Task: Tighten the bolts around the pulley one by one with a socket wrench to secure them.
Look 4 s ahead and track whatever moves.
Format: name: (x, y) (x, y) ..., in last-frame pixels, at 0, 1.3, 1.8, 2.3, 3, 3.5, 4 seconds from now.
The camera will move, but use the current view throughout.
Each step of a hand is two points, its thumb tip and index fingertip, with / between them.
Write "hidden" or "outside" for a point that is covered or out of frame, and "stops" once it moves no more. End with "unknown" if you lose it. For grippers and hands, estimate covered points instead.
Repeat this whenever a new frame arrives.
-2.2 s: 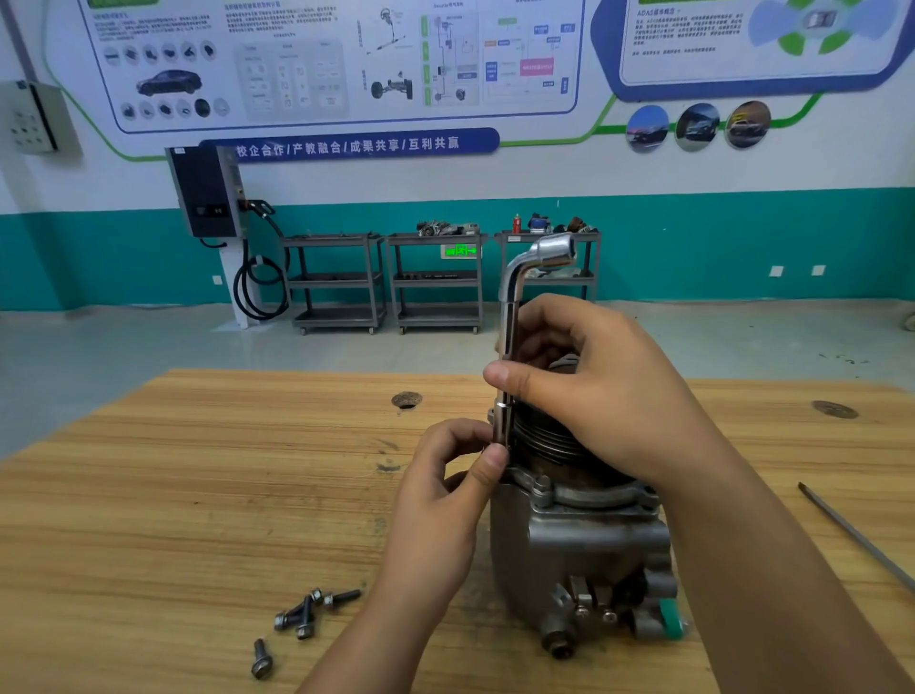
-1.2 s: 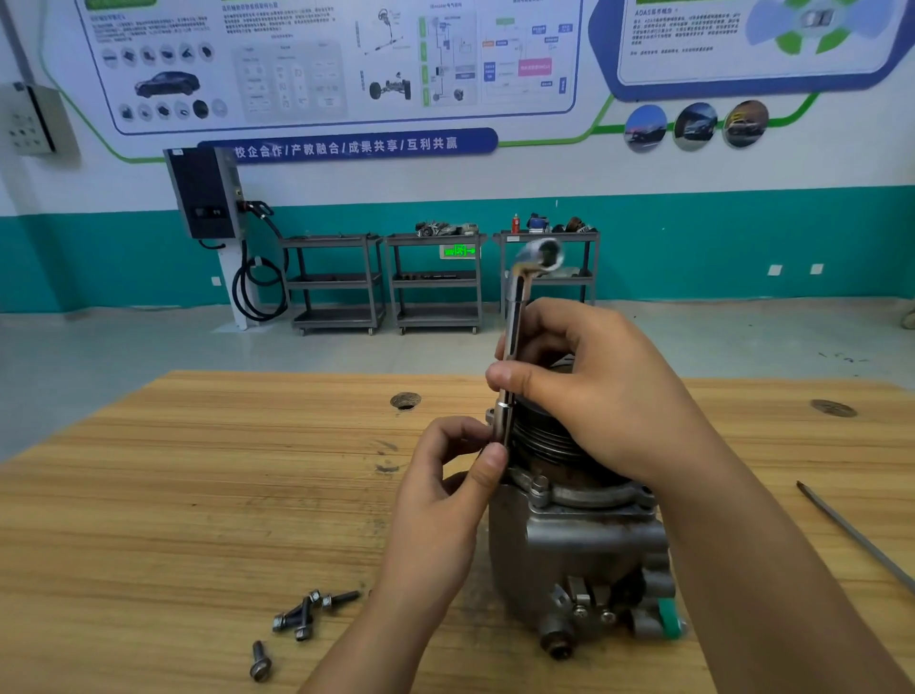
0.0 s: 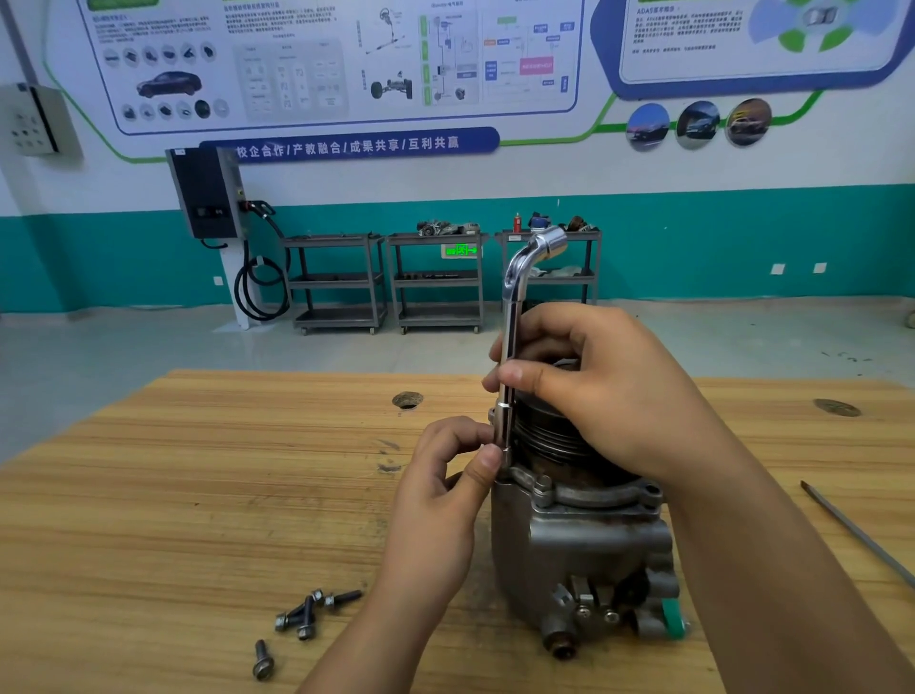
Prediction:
L-shaped chrome socket wrench: (510, 332) (511, 337) (504, 340) (519, 344) (643, 319) (664, 324) (659, 320)
metal compressor with pulley: (579, 515) (579, 515) (579, 515) (575, 510) (568, 489) stops
left hand: (503, 439)/(511, 443) (500, 448)/(515, 446) (497, 445)/(519, 443) (633, 576)/(490, 405) (599, 540)/(481, 391) (595, 540)/(475, 392) (361, 580)/(348, 516)
right hand: (485, 370)/(485, 360) (516, 276)/(528, 222) (487, 266)/(520, 236) (505, 288)/(499, 293) (660, 256)/(629, 272) (672, 260)/(641, 279) (667, 256)/(642, 281)

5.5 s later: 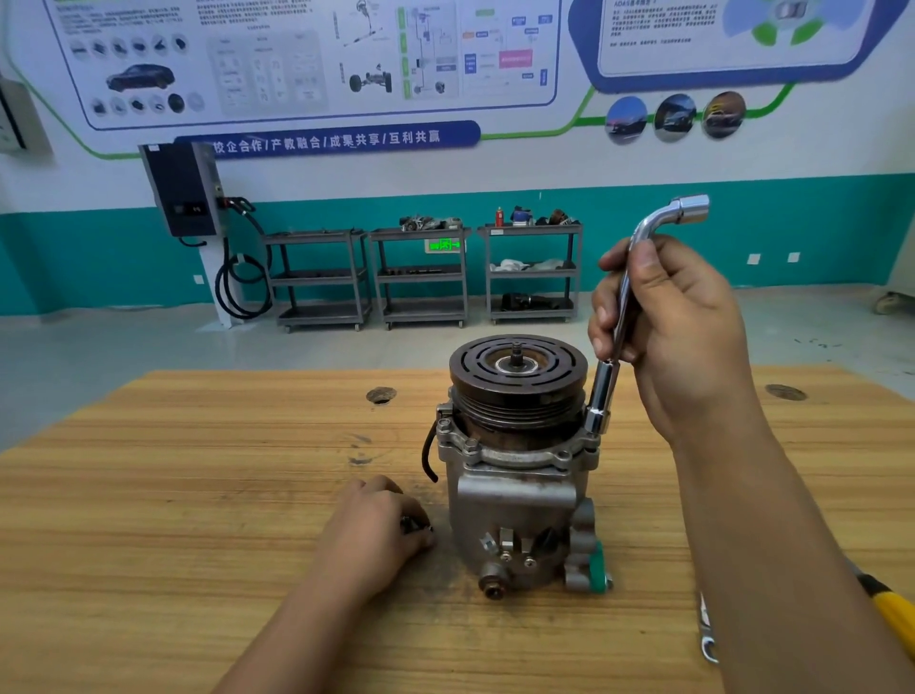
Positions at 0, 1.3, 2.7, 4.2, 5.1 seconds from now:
L-shaped chrome socket wrench: (625, 303) (631, 302) (602, 309) (569, 331) (570, 323)
dark hex flange bolt: (410, 525) hidden (571, 445) (560, 454) (560, 453)
left hand: (439, 521)/(436, 506) (598, 419)/(599, 415) (581, 462)/(585, 355) (571, 369)/(588, 365) (604, 389)/(585, 391)
right hand: (635, 240)/(605, 265) (638, 237)/(612, 262) (610, 245)/(587, 256) (561, 331)/(540, 315) (541, 341)/(548, 321)

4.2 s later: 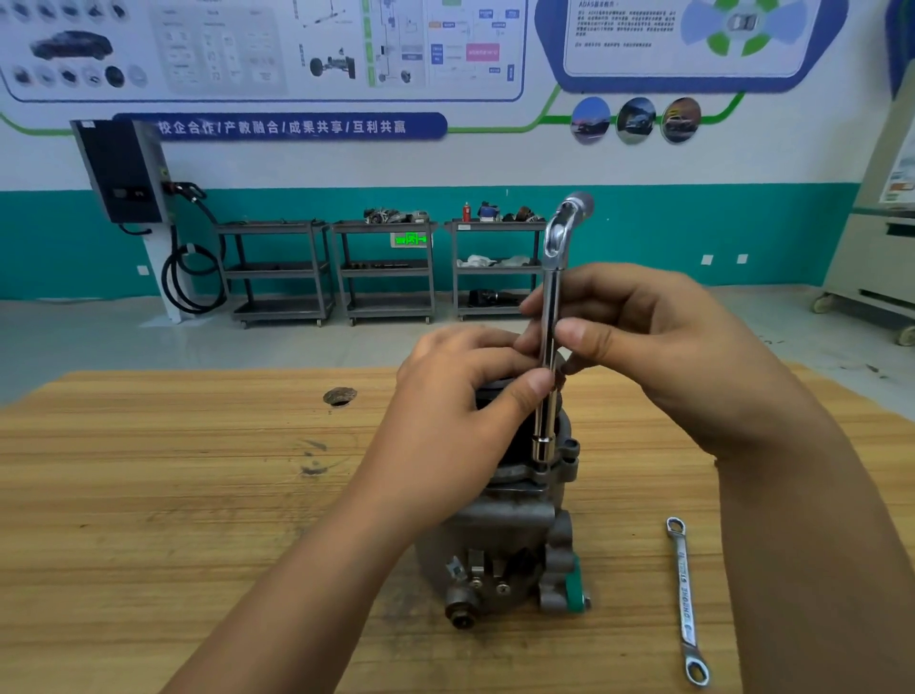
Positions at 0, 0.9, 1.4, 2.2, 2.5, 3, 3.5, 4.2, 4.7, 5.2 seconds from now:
left hand: (552, 371)/(571, 368) (594, 398)/(570, 399) (556, 380)/(574, 385) (593, 382)/(570, 398) (563, 371)/(579, 389) (571, 372)/(585, 387) (582, 375)/(582, 381) (564, 388)/(581, 384) (572, 384)/(570, 374) (583, 399)/(567, 391)
right hand: (541, 328)/(518, 310) (519, 340)/(527, 317) (533, 325)/(513, 314) (530, 332)/(536, 326) (533, 320)/(509, 310) (535, 315)/(514, 308) (542, 320)/(527, 304) (542, 319)/(512, 314) (537, 318)/(521, 314) (535, 324)/(523, 314)

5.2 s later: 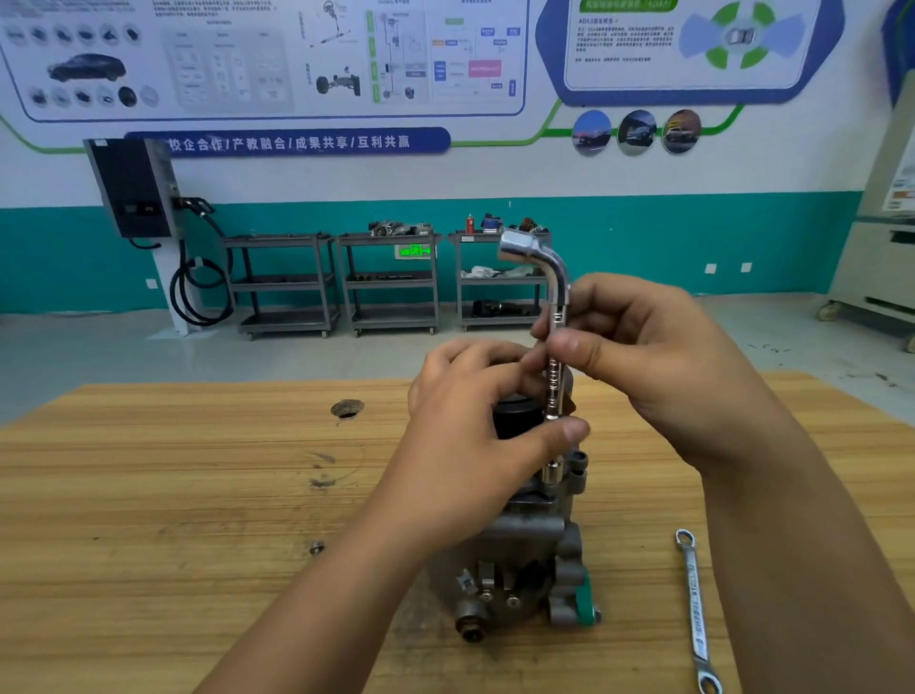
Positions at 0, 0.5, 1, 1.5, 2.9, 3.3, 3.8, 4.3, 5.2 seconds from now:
L-shaped chrome socket wrench: (555, 346) (566, 355) (558, 349) (554, 346) (561, 360) (569, 357) (645, 391) (692, 482) (603, 477)
dark hex flange bolt: hidden hidden hidden hidden hidden hidden (367, 590) (375, 577) (387, 459)
left hand: (591, 412)/(575, 405) (590, 410)/(571, 408) (584, 409)/(569, 413) (573, 409)/(574, 411) (576, 394)/(582, 404) (570, 399)/(586, 392) (361, 449)/(377, 445) (377, 557)/(375, 532) (391, 459)/(393, 468)
right hand: (543, 340)/(531, 330) (531, 348)/(544, 336) (541, 345)/(541, 334) (564, 259)/(513, 217) (479, 264)/(532, 297) (530, 321)/(519, 341) (641, 348)/(610, 382) (706, 424)/(669, 467) (555, 408)/(550, 404)

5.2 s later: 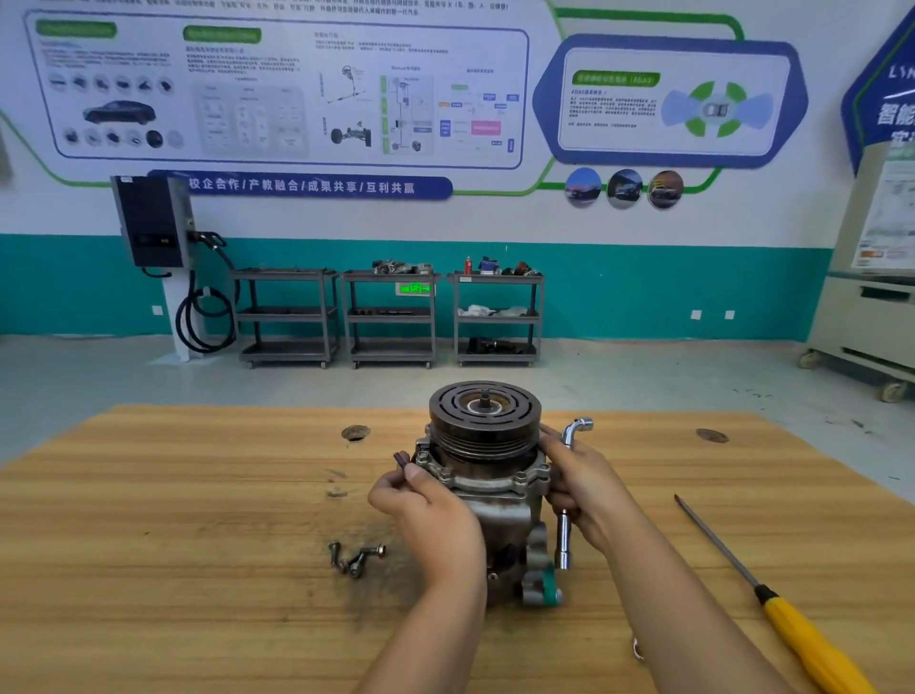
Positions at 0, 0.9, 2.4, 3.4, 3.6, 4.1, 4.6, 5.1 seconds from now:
L-shaped chrome socket wrench: (566, 486) (553, 515) (540, 525) (556, 523) (581, 473) (502, 351) (491, 375) (485, 375)
dark hex flange bolt: (403, 461) (410, 419) (464, 441) (476, 462) stops
left hand: (403, 464)/(404, 472) (403, 419)/(402, 427) (466, 443)/(463, 428) (484, 464)/(481, 457) stops
right hand: (530, 431)/(527, 429) (530, 447)/(557, 454) (515, 444)/(554, 465) (527, 442)/(555, 461) (578, 398)/(551, 417) (503, 309)/(478, 314) (493, 333)/(474, 342) (485, 336)/(454, 330)

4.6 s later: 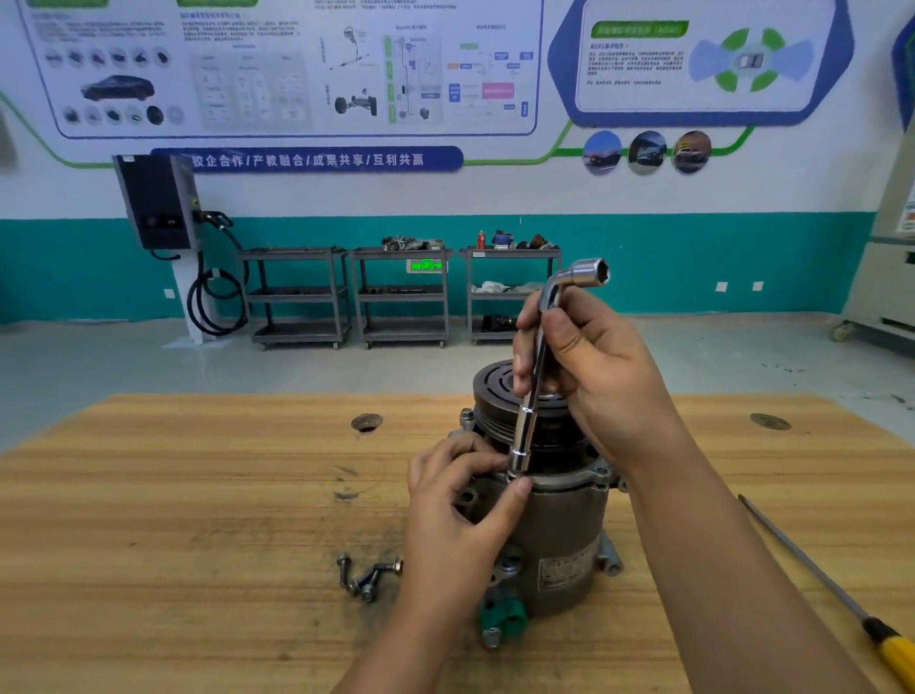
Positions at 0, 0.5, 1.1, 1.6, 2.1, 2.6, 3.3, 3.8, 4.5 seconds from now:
left hand: (527, 480)/(519, 469) (529, 477)/(520, 468) (488, 442)/(507, 445) (533, 341)/(533, 312) (527, 331)/(540, 321) (519, 335)/(548, 327) (530, 341)/(537, 331) (526, 333)/(546, 322) (523, 324)/(556, 331)
right hand: (539, 308)/(514, 320) (528, 312)/(486, 305) (532, 327)/(499, 327) (520, 344)/(492, 327) (511, 363)/(509, 346) (515, 373)/(493, 345) (499, 386)/(494, 361) (521, 369)/(504, 357) (522, 372)/(493, 368)

